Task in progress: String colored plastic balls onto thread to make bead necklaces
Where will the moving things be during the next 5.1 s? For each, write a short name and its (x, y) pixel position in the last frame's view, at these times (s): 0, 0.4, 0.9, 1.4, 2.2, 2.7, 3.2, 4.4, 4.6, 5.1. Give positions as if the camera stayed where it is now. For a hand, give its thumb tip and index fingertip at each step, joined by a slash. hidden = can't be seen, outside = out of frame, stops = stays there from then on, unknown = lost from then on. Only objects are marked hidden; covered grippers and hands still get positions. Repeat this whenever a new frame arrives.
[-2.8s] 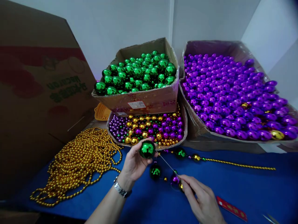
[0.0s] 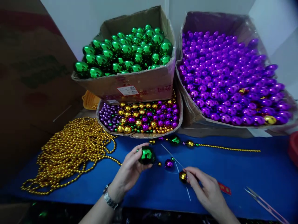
long threading needle: (175, 159) (168, 163) (167, 166) (168, 168) (162, 150) (162, 149) (166, 143) (194, 145) (198, 145) (245, 144)
large green ball: (147, 156) (145, 153) (141, 149) (153, 157) (173, 161) (173, 160) (175, 156) (197, 168) (196, 170) (188, 168)
small gold bead: hidden hidden hidden hidden hidden hidden (158, 130) hidden hidden (196, 166)
left hand: (142, 150)/(148, 144) (143, 147)/(146, 140) (136, 142)/(143, 140) (152, 155)/(154, 145) (152, 128)/(155, 127) (157, 131)/(157, 132) (156, 130)/(159, 127) (218, 152)/(218, 154) (207, 157)/(208, 145) (192, 175)/(193, 165)
right hand: (189, 175)/(184, 172) (185, 179)/(179, 173) (183, 179)/(176, 174) (178, 176)/(171, 173) (183, 172)/(179, 172) (185, 171)/(180, 171) (185, 167)/(181, 167) (202, 162)/(196, 160) (201, 163)/(196, 158) (238, 158)/(232, 155)

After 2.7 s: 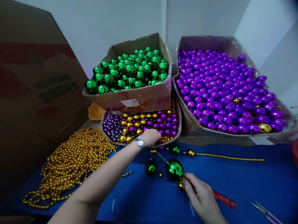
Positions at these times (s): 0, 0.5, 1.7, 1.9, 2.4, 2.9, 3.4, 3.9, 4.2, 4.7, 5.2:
long threading needle: (163, 159) (167, 153) (194, 155) (199, 155) (243, 153) (295, 160) (222, 148) (195, 155) (174, 166) stops
partly strung bead necklace: (176, 150) (176, 150) (176, 150) (176, 150) (177, 150) (166, 153) stops
large green ball: (174, 170) (176, 165) (197, 178) (196, 180) (190, 179) (177, 188) (160, 200) stops
small gold bead: hidden (158, 140) hidden hidden (198, 177) (167, 167) (170, 180) stops
medium purple ball: hidden hidden hidden hidden hidden hidden hidden hidden (156, 141) (158, 145) (162, 151)
left hand: (158, 141)/(159, 141) (157, 139)/(159, 137) (214, 161)/(215, 163) (205, 166)/(206, 154) (194, 186)/(195, 176) (163, 175)/(165, 167) (150, 138)/(150, 133) (156, 137)/(155, 132) (156, 135)/(156, 135) (159, 139)/(158, 137) (165, 149)/(162, 141)
right hand: (186, 182)/(181, 181) (186, 177)/(182, 177) (202, 172)/(197, 170) (202, 173)/(197, 168) (238, 168)/(232, 165) (270, 162)/(270, 158) (215, 170)/(210, 161) (198, 177)/(191, 168) (186, 184)/(179, 180) stops

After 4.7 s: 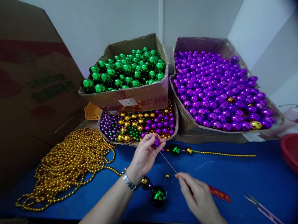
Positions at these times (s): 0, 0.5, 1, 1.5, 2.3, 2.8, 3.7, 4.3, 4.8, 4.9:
long threading needle: (170, 165) (172, 165) (170, 153) (167, 154) (165, 156) (167, 150) (165, 152) (170, 160) (168, 161) (168, 162)
medium purple ball: (156, 143) (159, 148) (178, 165) (175, 166) (173, 166) (177, 164) (176, 166) (174, 165) stops
small green bead: hidden hidden hidden hidden (155, 142) (171, 154) (169, 157) (167, 157) stops
medium gold ball: hidden hidden hidden hidden hidden hidden (156, 142) (158, 148) stops
left hand: (156, 137)/(156, 135) (163, 147)/(160, 138) (150, 139)/(151, 137) (140, 140)/(145, 139) (154, 141)/(156, 138) (162, 138)/(162, 136) (158, 146)/(158, 137) (163, 153)/(160, 139) (162, 153)/(158, 141) (162, 153)/(158, 141)
right hand: (182, 182)/(175, 178) (182, 180)/(175, 177) (185, 178)/(180, 176) (182, 177)/(180, 182) (181, 178)/(178, 183) (183, 175)/(180, 177) (184, 178)/(179, 179) (184, 176)/(179, 171) (182, 172)/(178, 169) (181, 173)/(178, 169)

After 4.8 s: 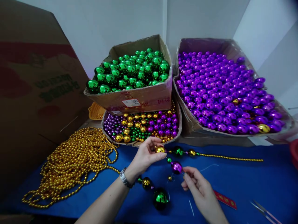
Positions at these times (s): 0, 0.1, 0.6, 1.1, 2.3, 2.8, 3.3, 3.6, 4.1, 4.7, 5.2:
long threading needle: (171, 163) (171, 164) (169, 163) (171, 165) (169, 165) (170, 166) (170, 166) (170, 165) hidden hidden (269, 145)
partly strung bead necklace: (171, 152) (171, 152) (171, 152) (171, 152) (171, 152) (171, 152) (171, 152) (171, 152) (171, 152) (171, 152) (165, 152)
medium purple ball: (176, 168) (176, 168) (175, 171) (176, 173) (175, 171) (176, 171) (176, 171) (176, 171) (186, 174) (191, 191) hidden
small green bead: (169, 160) (169, 160) (170, 163) (171, 166) (167, 163) (168, 163) (168, 164) (168, 163) (177, 171) (193, 185) hidden
medium gold ball: (160, 151) (160, 151) (161, 155) (165, 160) (161, 158) (162, 158) (162, 158) (162, 158) (179, 169) (194, 178) hidden
small purple bead: hidden hidden hidden hidden (150, 145) (150, 146) (150, 147) (150, 147) (168, 157) (193, 172) (186, 183)
left hand: (166, 155)/(161, 142) (166, 155)/(161, 142) (168, 163)/(164, 142) (119, 130)/(120, 129) (150, 144)/(148, 144) (149, 143)/(150, 143) (148, 143)/(152, 144) (149, 143)/(152, 145) (176, 163)/(177, 163) (191, 176)/(193, 158) (183, 189)/(183, 185)
right hand: (186, 175)/(182, 171) (185, 176)/(182, 171) (180, 174)/(179, 168) (182, 173)/(180, 168) (182, 174)/(180, 168) (183, 175)/(181, 168) (183, 175)/(182, 168) (183, 175)/(182, 168) (190, 177)/(186, 167) (198, 173)/(191, 168) (258, 165)/(250, 157)

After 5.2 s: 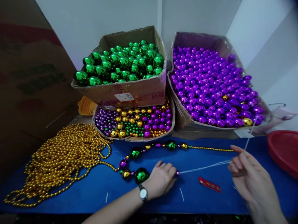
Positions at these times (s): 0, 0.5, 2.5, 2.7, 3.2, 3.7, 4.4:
long threading needle: (250, 136) hidden (172, 149) (166, 152) (168, 154) (169, 154) (163, 164)
partly strung bead necklace: (158, 146) (153, 146) (147, 146) stops
large green ball: (142, 176) (121, 170) stops
small purple bead: (178, 174) (155, 165) stops
large green ball: hidden hidden (138, 93) (146, 126) (147, 138) (154, 145) (152, 141)
left hand: (174, 179)/(174, 175) (156, 174)/(158, 163) (135, 86)/(140, 81) (140, 121)/(145, 116) (145, 132)/(149, 131) (151, 138)/(154, 135) (150, 136)/(148, 133)
right hand: (240, 154)/(234, 148) (264, 153)/(260, 146) (180, 166)/(172, 161) (177, 172)/(170, 164) (179, 175)/(172, 167) (179, 174)/(173, 166) (174, 185)/(167, 180)

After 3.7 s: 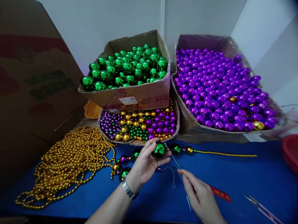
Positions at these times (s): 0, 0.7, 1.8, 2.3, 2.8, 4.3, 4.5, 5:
long threading needle: (174, 159) (168, 170) (169, 152) (169, 151) (170, 153) (180, 175) (180, 171) (178, 160)
large green ball: (159, 150) (156, 146) (176, 165) (176, 164) (178, 166) (175, 171) (174, 173) (178, 181)
small gold bead: hidden hidden hidden hidden hidden (170, 163) (171, 165) (174, 170)
left hand: (156, 143)/(159, 139) (154, 141)/(152, 137) (145, 135)/(147, 136) (155, 135)/(155, 136) (162, 138)/(162, 135) (170, 160)/(170, 162) (172, 162)/(172, 165) (155, 133)/(150, 133)
right hand: (185, 181)/(178, 172) (181, 193)/(173, 187) (185, 180)/(178, 180) (184, 179)/(178, 180) (185, 183)/(179, 181) (184, 178)/(179, 176) (184, 177)/(177, 167) (180, 172)/(174, 170)

